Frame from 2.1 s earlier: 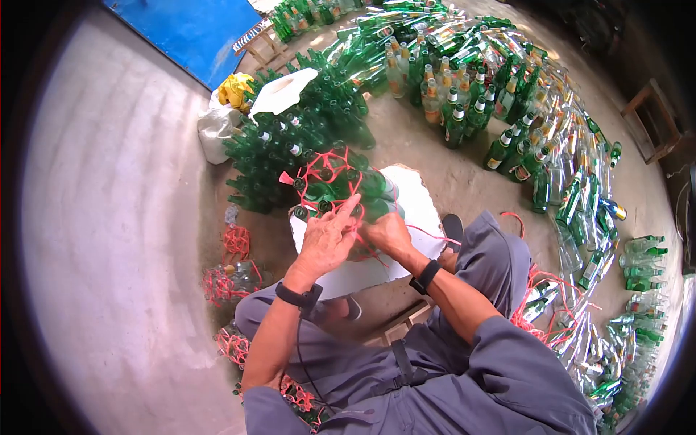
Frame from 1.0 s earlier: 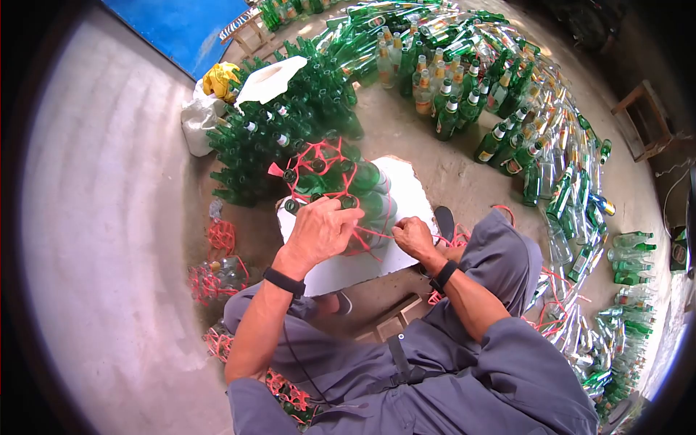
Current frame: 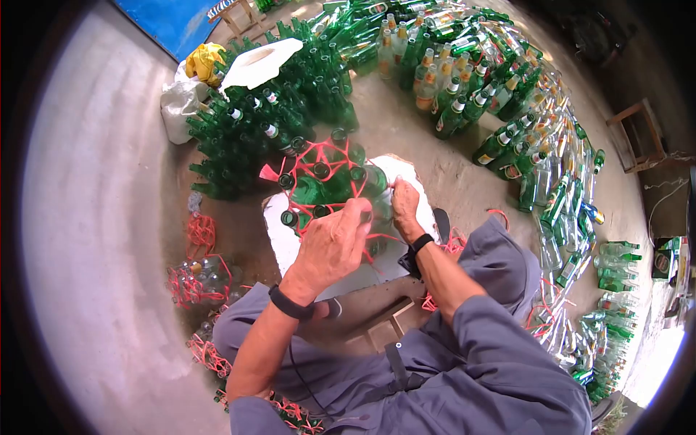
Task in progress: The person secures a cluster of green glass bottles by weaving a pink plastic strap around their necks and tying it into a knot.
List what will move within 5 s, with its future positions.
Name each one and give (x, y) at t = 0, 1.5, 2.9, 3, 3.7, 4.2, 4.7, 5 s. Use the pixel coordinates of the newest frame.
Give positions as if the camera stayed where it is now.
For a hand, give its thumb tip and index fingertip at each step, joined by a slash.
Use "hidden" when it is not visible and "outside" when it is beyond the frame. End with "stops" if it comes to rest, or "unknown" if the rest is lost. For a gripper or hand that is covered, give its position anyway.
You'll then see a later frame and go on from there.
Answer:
pink plastic strap: (346, 194) (343, 189) (331, 185) (332, 187) (321, 222) (326, 233) stops
left hand: (362, 226)/(367, 208) (368, 224)/(369, 200) (361, 221)/(360, 204) (358, 218)/(357, 202) (402, 281)/(391, 252) (407, 321)/(407, 304) (412, 320)/(410, 296) (423, 335)/(422, 313)
right hand: (397, 177)/(396, 186) (382, 154)/(378, 166) (405, 163)/(401, 172) (393, 185)/(388, 196) (370, 230)/(367, 238) (373, 236)/(378, 247) (373, 239)/(380, 249) (371, 246)/(381, 256)

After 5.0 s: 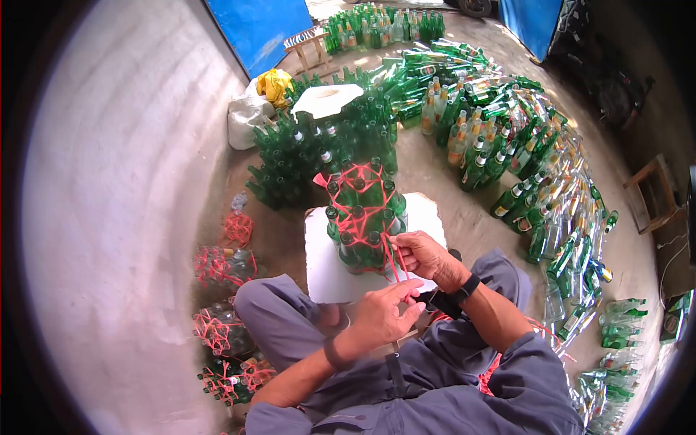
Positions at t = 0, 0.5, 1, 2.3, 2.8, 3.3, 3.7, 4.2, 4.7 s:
pink plastic strap: (365, 217) (366, 218) (365, 223) (364, 229) (363, 232) (362, 222) stops
left hand: (420, 307)/(422, 287) (429, 329)/(432, 299) (389, 347)/(392, 324) (376, 292)/(372, 293) (376, 316)/(375, 296) (371, 260)/(362, 250) (366, 263)/(357, 251) (366, 263)/(366, 266) (375, 325)/(369, 325)

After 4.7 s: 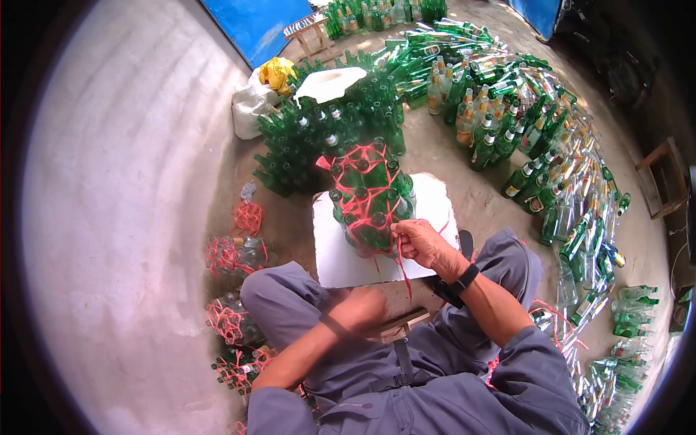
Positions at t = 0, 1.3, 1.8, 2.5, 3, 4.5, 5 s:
pink plastic strap: (364, 208) (364, 211) (365, 213) (371, 198) (372, 194) (379, 191) (379, 191)
left hand: (384, 309)/(378, 309) (375, 330)/(369, 330) (363, 242)/(355, 247) (389, 233)/(389, 224) (389, 212)/(389, 208) (386, 216)/(385, 212) (386, 214)/(384, 212)
right hand: (393, 228)/(398, 234) (393, 228)/(396, 235) (393, 228)/(396, 235) (400, 217)/(403, 227) (408, 218)/(413, 231) (391, 211)/(387, 212) (389, 214)/(386, 211)

